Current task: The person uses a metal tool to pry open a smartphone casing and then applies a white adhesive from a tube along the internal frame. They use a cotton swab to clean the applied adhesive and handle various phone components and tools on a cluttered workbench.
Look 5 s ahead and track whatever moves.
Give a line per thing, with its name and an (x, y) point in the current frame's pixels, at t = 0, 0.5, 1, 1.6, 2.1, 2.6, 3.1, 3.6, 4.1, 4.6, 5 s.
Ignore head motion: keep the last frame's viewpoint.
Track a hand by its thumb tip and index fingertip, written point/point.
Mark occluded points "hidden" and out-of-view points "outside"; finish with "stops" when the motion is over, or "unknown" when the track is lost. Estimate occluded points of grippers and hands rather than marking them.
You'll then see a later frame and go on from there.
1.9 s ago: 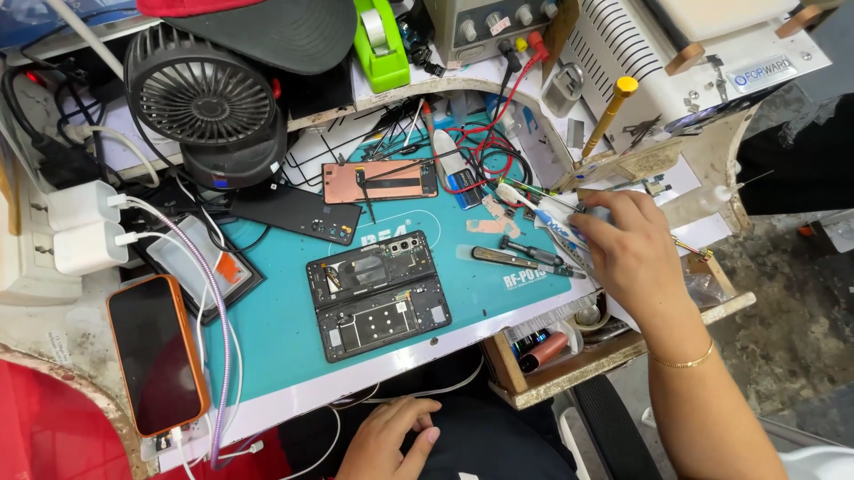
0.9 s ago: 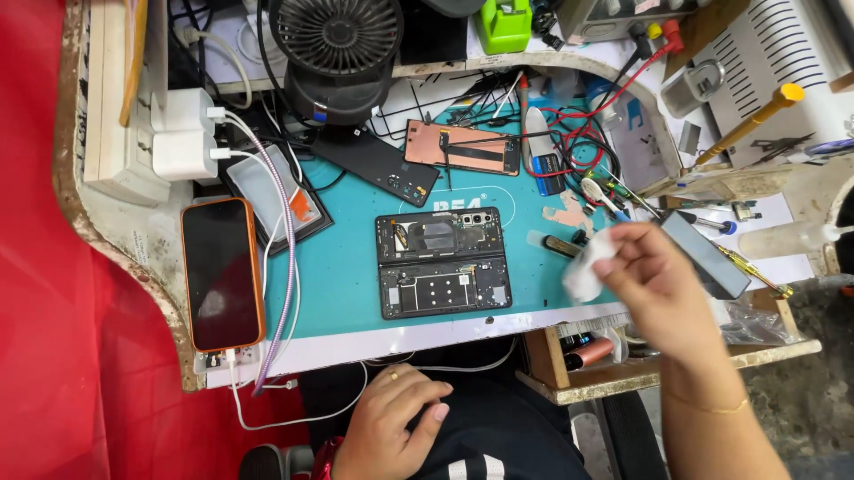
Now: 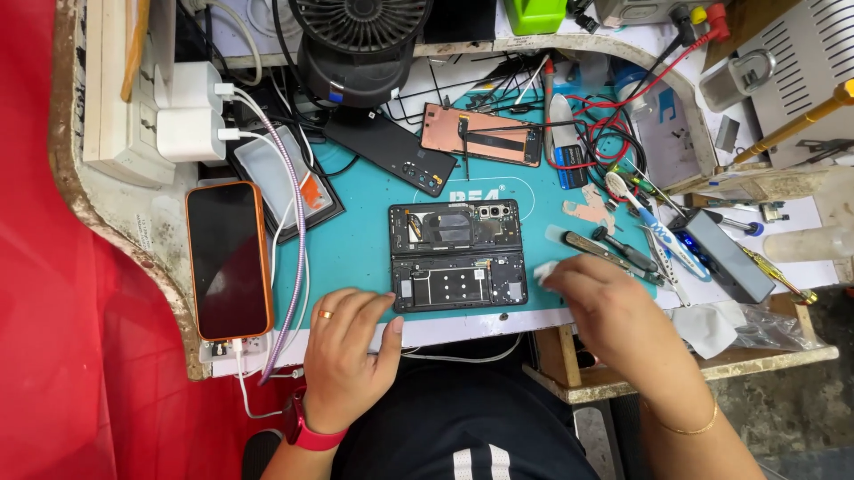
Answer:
white wiping cloth: (546, 272) (579, 286) (513, 322) (514, 326) (633, 212) (644, 216) stops
white adhesive tube: hidden hidden hidden hidden hidden hidden hidden hidden (783, 373) (532, 266) (473, 244)
small white tube cap with pin: hidden hidden hidden hidden hidden hidden hidden hidden hidden (406, 313) (362, 284)
left hand: (396, 317)/(393, 300) (390, 307)/(372, 270) (399, 263)/(363, 229) (395, 275)/(376, 247) (404, 267)/(377, 244) (385, 281)/(373, 244) (390, 377)/(393, 417) (448, 410)/(453, 387) (473, 404)/(476, 380) (403, 306)/(418, 332) (343, 254)/(355, 328)
right hand: (560, 286)/(542, 279) (586, 300)/(571, 279) (534, 325)/(524, 271) (537, 327)/(524, 272) (636, 261)/(645, 223) (603, 284)/(595, 278) (690, 367)/(687, 355) (609, 369)/(615, 325) (702, 394)/(709, 355) (501, 289)/(475, 257) (461, 253)/(437, 223)

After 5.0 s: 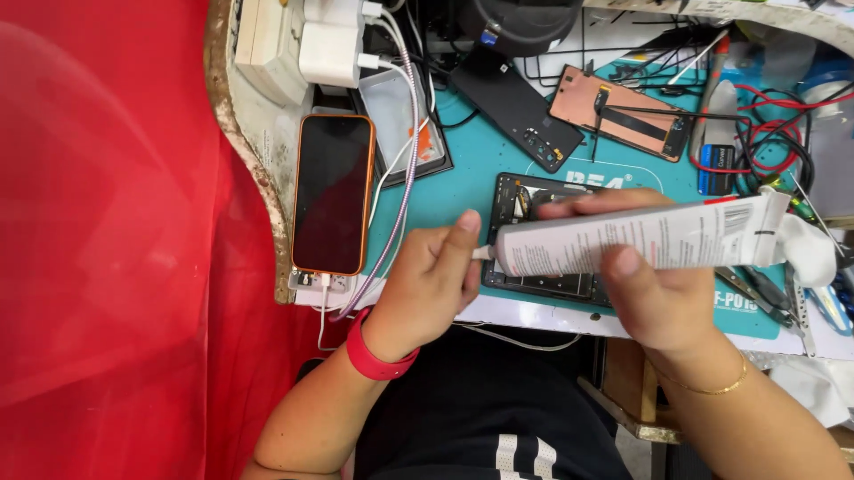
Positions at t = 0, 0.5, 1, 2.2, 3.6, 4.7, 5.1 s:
white adhesive tube: (634, 240) (604, 252) (583, 252) (586, 246) (594, 228) (598, 220) (613, 216)
small white tube cap with pin: (478, 253) (450, 293) (440, 289) stops
left hand: (467, 217)/(459, 297) (448, 287)/(444, 286) (436, 291)/(439, 286) (434, 291)/(437, 288) (439, 285)/(438, 287) (436, 283)/(437, 288) (434, 291)/(437, 287)
right hand: (624, 248)/(585, 207) (575, 265)/(558, 237) (553, 264)/(537, 240) (551, 253)/(542, 230) (559, 228)/(560, 211) (562, 216)/(564, 203) (578, 210)/(570, 209)

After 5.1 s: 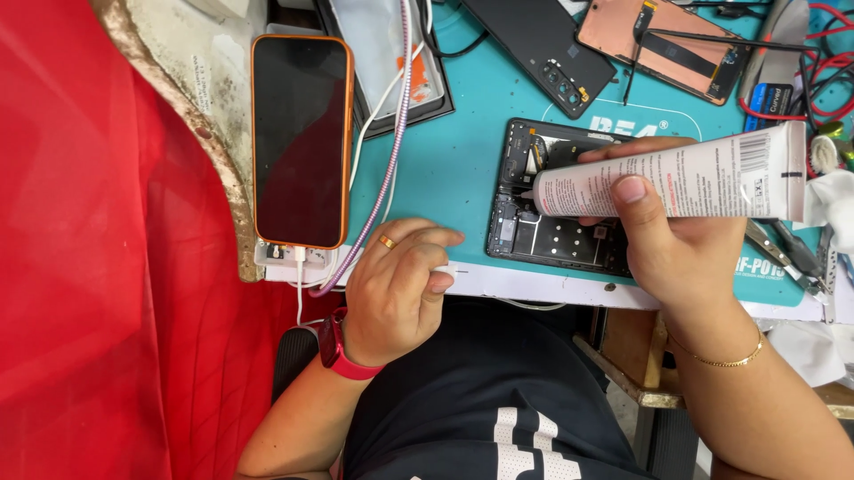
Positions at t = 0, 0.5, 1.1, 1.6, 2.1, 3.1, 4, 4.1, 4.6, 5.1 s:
white adhesive tube: (664, 181) (701, 182) (748, 193) (784, 189) (824, 200) (849, 213) (670, 247) (642, 241) (633, 244) (658, 280)
left hand: (440, 280)/(440, 267) (446, 278)/(440, 271) (452, 279)/(445, 266) (454, 279)/(444, 266) (456, 281)/(444, 268) (461, 278)/(445, 265) (449, 280)/(443, 269) stops
right hand: (623, 174)/(603, 169) (661, 179)/(639, 163) (708, 197)/(688, 169) (744, 188)/(715, 174) (783, 196)/(758, 182) (814, 209)/(769, 201) (637, 255)/(612, 222) (600, 249)/(584, 216) (592, 249)/(578, 222) (628, 278)/(613, 246)

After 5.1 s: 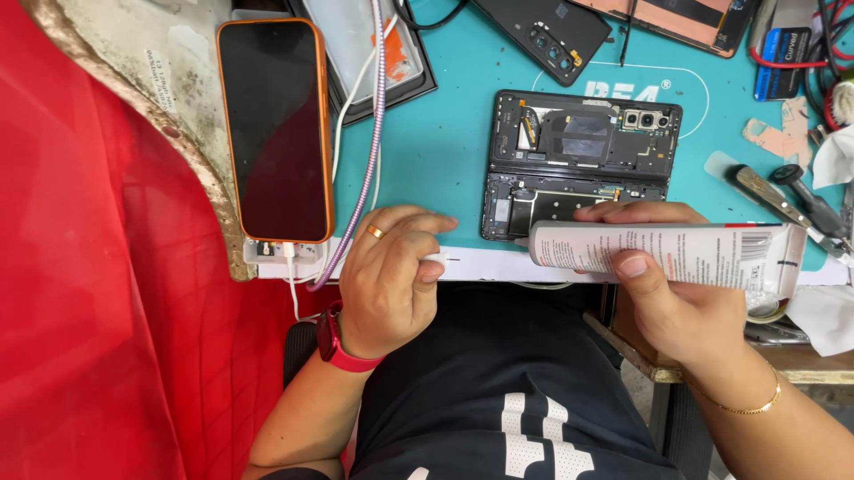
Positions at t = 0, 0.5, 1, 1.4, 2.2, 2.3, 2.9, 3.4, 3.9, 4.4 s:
white adhesive tube: (660, 253) (700, 244) (741, 248) (770, 248) (838, 242) (847, 239) (853, 223) (843, 234) (731, 228) (700, 221)
small white tube cap with pin: (435, 259) (433, 260) (436, 258) (438, 257) (443, 241) (443, 241) (444, 241) (446, 241) (442, 243) (439, 246)
left hand: (429, 269)/(429, 257) (432, 268)/(430, 257) (436, 269)/(428, 254) (440, 265)/(430, 254) (448, 248)/(431, 239) (448, 248)/(431, 239) (449, 249)/(432, 239) (451, 250)/(433, 240) (447, 253)/(435, 240) (442, 256)/(432, 242)
right hand: (627, 254)/(612, 221) (667, 245)/(646, 218) (707, 246)/(686, 222) (734, 243)/(707, 224) (795, 240)/(760, 224) (805, 239)/(767, 223) (820, 218)/(779, 203) (811, 229)/(767, 219) (696, 229)/(666, 209) (658, 221)/(633, 204)

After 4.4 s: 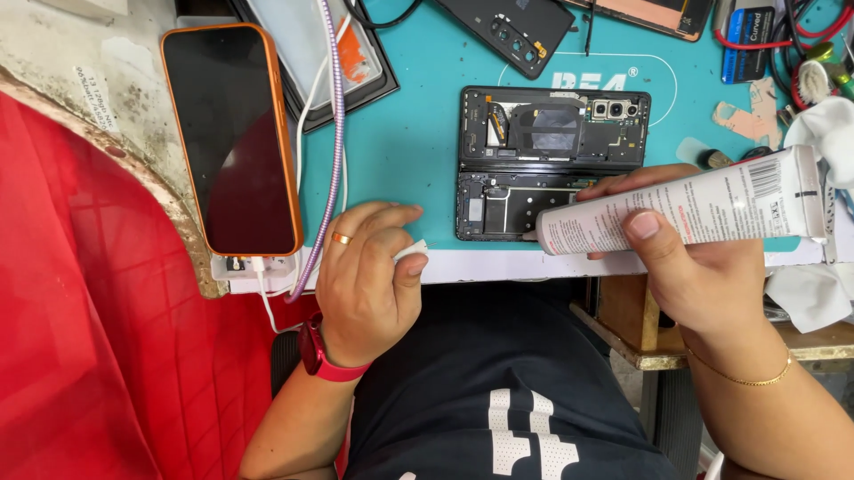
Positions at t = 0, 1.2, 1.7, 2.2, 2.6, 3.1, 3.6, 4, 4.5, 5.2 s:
white adhesive tube: (675, 211) (615, 196) (610, 167) (603, 97) (599, 86) (603, 66) (606, 50) (609, 39) (612, 22) (641, 15)
left hand: (415, 262)/(407, 247) (404, 265)/(401, 251) stops
right hand: (634, 213)/(609, 195) (567, 204)/(550, 186) (564, 175)/(545, 158) (554, 99)/(539, 103) (546, 89)/(531, 103) (547, 62)/(531, 91) (548, 43)/(533, 76) (545, 30)/(532, 69) (550, 13)/(564, 45) (585, 1)/(587, 32)

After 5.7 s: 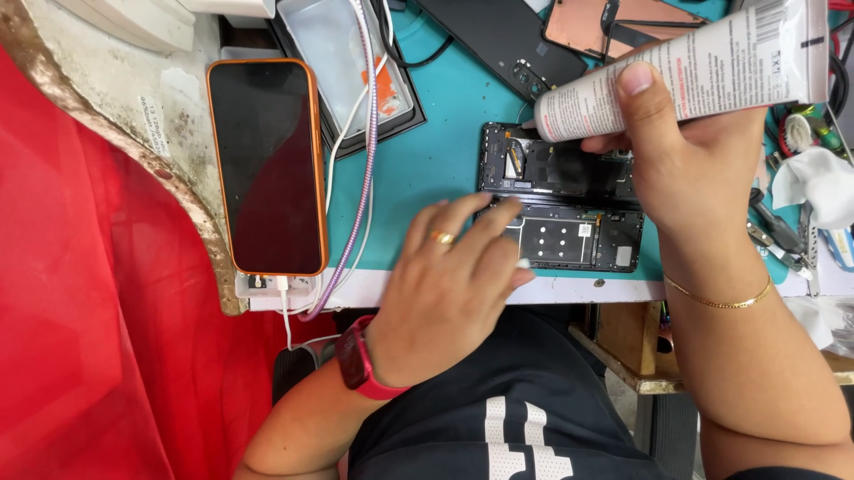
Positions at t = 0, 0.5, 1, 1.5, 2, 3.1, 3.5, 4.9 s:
white adhesive tube: (678, 77) (672, 78) (676, 77) (717, 83) (734, 91) (775, 100) (796, 109) (808, 134)
left hand: (531, 266)/(502, 261) (541, 229)/(521, 220) (537, 227)/(516, 224) (539, 225)/(515, 226) (535, 223)/(513, 227) stops
right hand: (628, 64)/(623, 98) (625, 67)/(614, 105) (628, 60)/(611, 106) (668, 69)/(657, 99) (690, 69)/(667, 107) (737, 76)/(714, 111) (770, 84)/(757, 109) (798, 111)/(768, 141)

